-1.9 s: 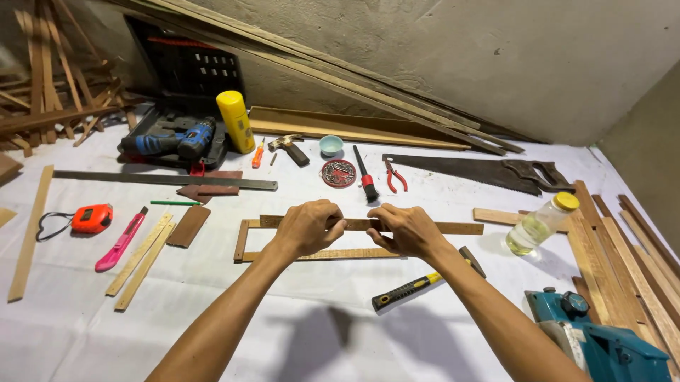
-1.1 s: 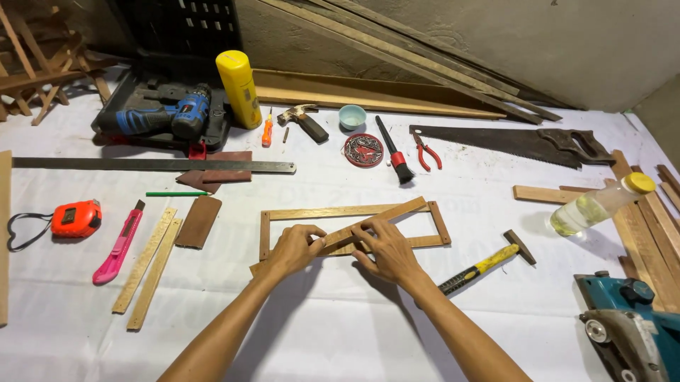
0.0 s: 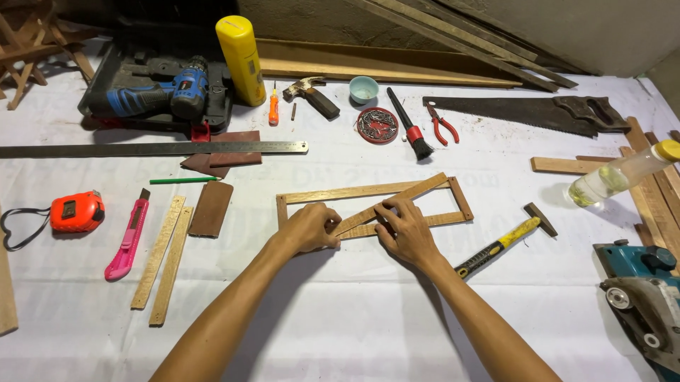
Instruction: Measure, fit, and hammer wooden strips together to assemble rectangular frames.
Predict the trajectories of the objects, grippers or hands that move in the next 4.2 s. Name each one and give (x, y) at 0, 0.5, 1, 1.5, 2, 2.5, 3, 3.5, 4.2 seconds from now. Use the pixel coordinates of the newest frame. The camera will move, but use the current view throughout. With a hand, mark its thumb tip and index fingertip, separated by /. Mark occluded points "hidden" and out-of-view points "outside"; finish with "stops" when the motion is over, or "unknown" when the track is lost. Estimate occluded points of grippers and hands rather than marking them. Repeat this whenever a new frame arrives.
left hand: (336, 246)/(336, 227) (338, 241)/(338, 227) (348, 239)/(348, 226) (325, 245)/(324, 231) (322, 249)/(323, 236) (323, 250)/(322, 233) (316, 250)/(317, 236) (316, 251)/(320, 233) (319, 238)/(331, 229)
right hand: (378, 229)/(379, 209) (378, 230)/(381, 209) (380, 231)/(384, 210) (380, 230)/(384, 210) (377, 232)/(383, 206) (376, 231)/(382, 208) (379, 235)/(382, 226) (379, 235)/(382, 220) (371, 238)/(377, 224)

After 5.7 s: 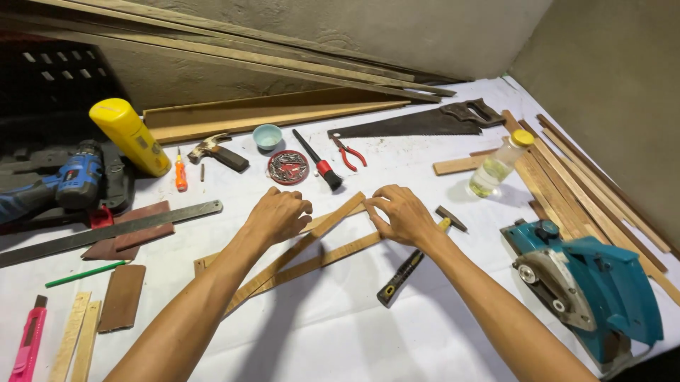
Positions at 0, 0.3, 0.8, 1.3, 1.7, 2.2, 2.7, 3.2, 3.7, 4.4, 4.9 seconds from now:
long thin wooden strip: (296, 250) (296, 250) (296, 250) (296, 250) (296, 250) (296, 250) (296, 250) (296, 250) (296, 250) (301, 232) (308, 236)
small metal nail: hidden hidden hidden hidden hidden hidden hidden (300, 159) (261, 227) (245, 269) (246, 277)
left hand: (307, 221)/(306, 214) (310, 164)/(310, 162) (314, 132)/(312, 128) (310, 127)/(315, 124) (314, 131)/(316, 127) (319, 127)/(319, 125) (315, 119)/(315, 112) (295, 163)/(296, 158) (256, 231)/(252, 223) (224, 285)/(225, 281) (230, 284)/(235, 277)
right hand: (373, 217)/(368, 204) (351, 165)/(347, 153) (329, 128)/(325, 123) (330, 128)/(329, 126) (336, 121)/(334, 120) (327, 128)/(332, 127) (330, 117)/(324, 111) (303, 161)/(307, 157) (267, 227)/(260, 217) (247, 268)/(245, 265) (254, 273)/(255, 273)

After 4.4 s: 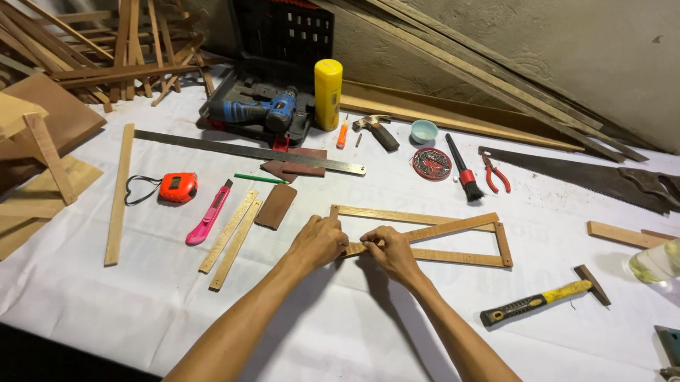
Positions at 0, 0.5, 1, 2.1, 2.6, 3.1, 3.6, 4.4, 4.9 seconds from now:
small hammer with yellow and black handle: (540, 300) (540, 300) (540, 300) (540, 300) (540, 300) (540, 300) (535, 307) (414, 265) (305, 242)
left hand: (342, 248)/(344, 245) (347, 249)/(352, 246) (365, 248)/(360, 247) (380, 237)/(379, 232) (523, 271)/(527, 257) (602, 294)/(597, 282) (572, 303)/(570, 286) (461, 249)/(458, 238) (348, 232)/(348, 226)
right hand: (365, 242)/(363, 240) (366, 250)/(366, 251) (366, 252)/(367, 252) (403, 252)/(402, 238) (577, 295)/(582, 277) (617, 301)/(621, 285) (610, 301)/(609, 290) (484, 244)/(481, 230) (391, 226)/(392, 226)

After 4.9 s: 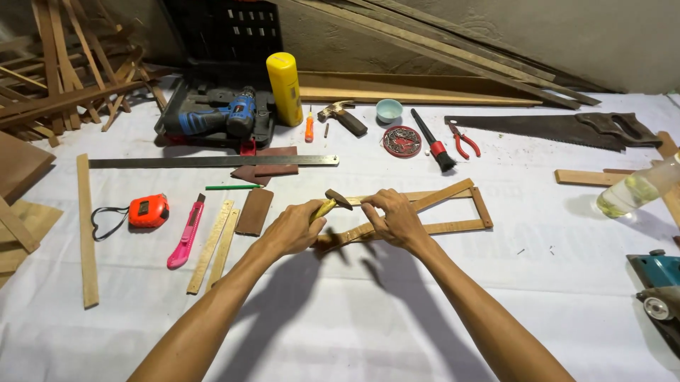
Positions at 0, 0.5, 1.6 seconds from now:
left hand: (322, 220)/(322, 215) (323, 226)/(332, 213) (327, 239)/(336, 228)
right hand: (365, 207)/(365, 206) (357, 231)/(366, 227) (355, 232)/(365, 230)

